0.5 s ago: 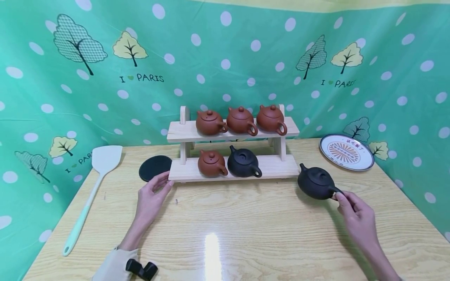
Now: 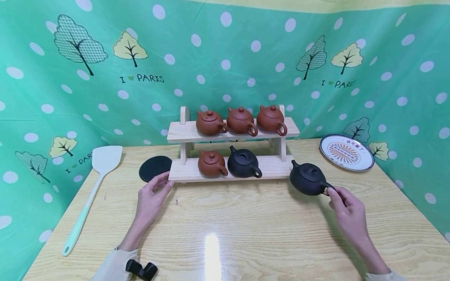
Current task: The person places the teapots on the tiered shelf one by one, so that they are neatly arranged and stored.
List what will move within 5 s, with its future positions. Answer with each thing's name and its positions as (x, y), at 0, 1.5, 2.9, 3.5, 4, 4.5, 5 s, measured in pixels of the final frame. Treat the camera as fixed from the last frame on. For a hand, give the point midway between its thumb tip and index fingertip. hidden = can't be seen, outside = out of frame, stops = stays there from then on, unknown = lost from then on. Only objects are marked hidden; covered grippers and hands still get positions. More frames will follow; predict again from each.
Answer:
black clay teapot: (308, 179) (286, 170) (277, 166) stops
right hand: (326, 192) (303, 181) (291, 176) (288, 175) stops

